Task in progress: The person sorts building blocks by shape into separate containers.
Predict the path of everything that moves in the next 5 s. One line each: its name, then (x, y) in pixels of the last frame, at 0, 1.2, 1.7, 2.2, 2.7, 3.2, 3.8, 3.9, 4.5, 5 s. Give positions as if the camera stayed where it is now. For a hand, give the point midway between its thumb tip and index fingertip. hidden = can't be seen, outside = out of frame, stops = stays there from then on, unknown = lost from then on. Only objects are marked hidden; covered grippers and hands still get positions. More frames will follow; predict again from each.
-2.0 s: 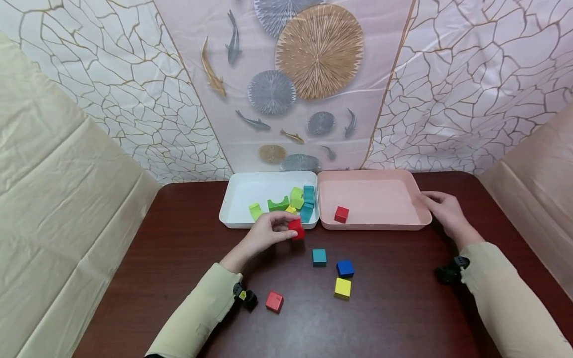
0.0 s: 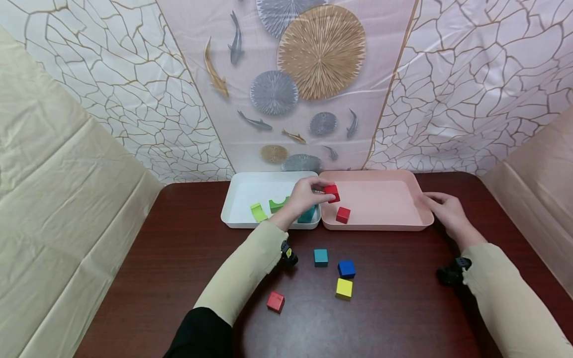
red cube block: (331, 193) (341, 195) (344, 200) (344, 203) stops
left hand: (339, 190) (349, 192) (351, 197) (352, 202) (351, 200) (351, 197) (347, 193) (346, 193) (339, 192) (331, 198)

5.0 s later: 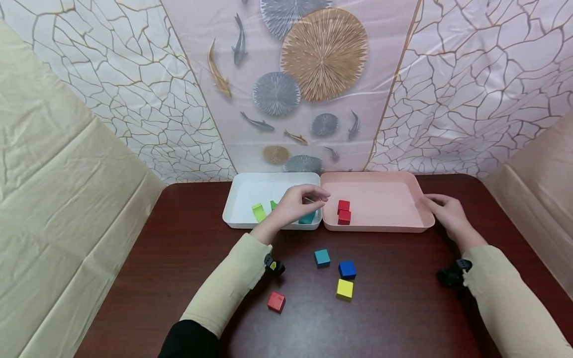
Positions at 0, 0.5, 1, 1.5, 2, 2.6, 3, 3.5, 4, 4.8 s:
left hand: (332, 199) (322, 209) (314, 220) (309, 233) (306, 249) (296, 269) (295, 281) (290, 298) (287, 301) (290, 296)

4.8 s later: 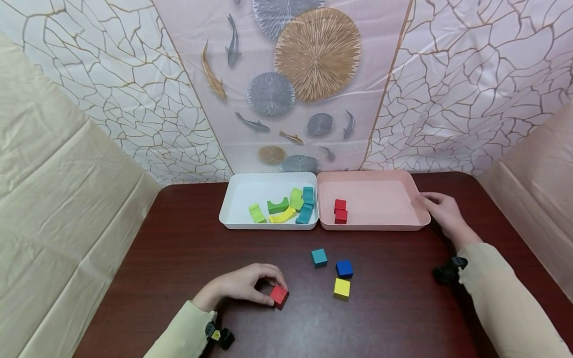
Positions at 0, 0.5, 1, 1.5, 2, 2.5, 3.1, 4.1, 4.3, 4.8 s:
red cube block: (279, 296) (281, 292) (282, 287) (284, 279) (286, 268) (291, 262) (301, 256) (315, 232) (319, 228) (327, 221)
left hand: (287, 296) (289, 289) (290, 283) (292, 274) (293, 263) (298, 256) (308, 250) (322, 227) (325, 224) (333, 217)

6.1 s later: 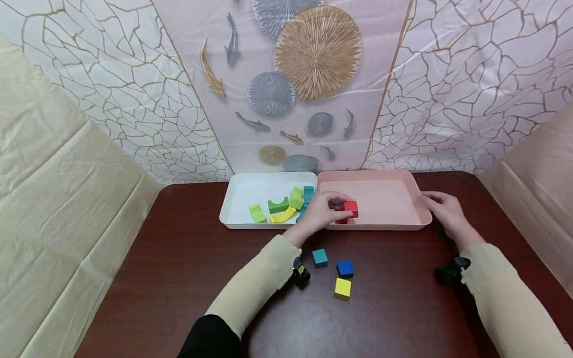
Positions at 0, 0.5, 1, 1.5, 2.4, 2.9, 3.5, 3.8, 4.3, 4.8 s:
left hand: (357, 207) (362, 210) (364, 214) (363, 215) (363, 214) (362, 214) (358, 209) (356, 210) (346, 212) (341, 215)

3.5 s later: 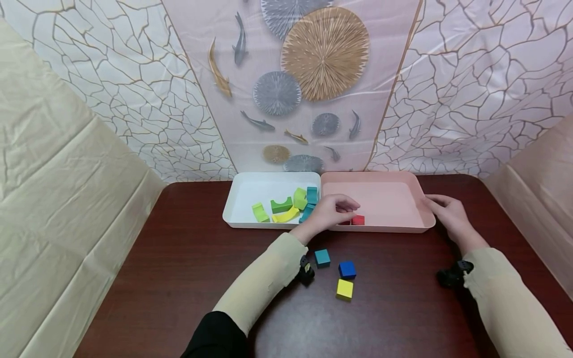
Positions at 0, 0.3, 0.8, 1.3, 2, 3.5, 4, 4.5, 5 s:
left hand: (362, 210) (359, 211) (349, 213) (344, 216) (337, 227) (334, 247) (332, 255) stops

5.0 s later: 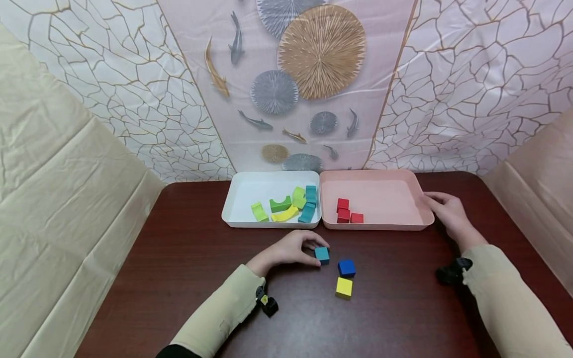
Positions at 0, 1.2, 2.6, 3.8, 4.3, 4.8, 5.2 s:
teal cube block: (322, 255) (323, 253) (336, 229) (348, 203) (352, 201) (355, 201) (358, 202)
left hand: (330, 254) (330, 250) (343, 225) (354, 201) (356, 199) (360, 198) (363, 200)

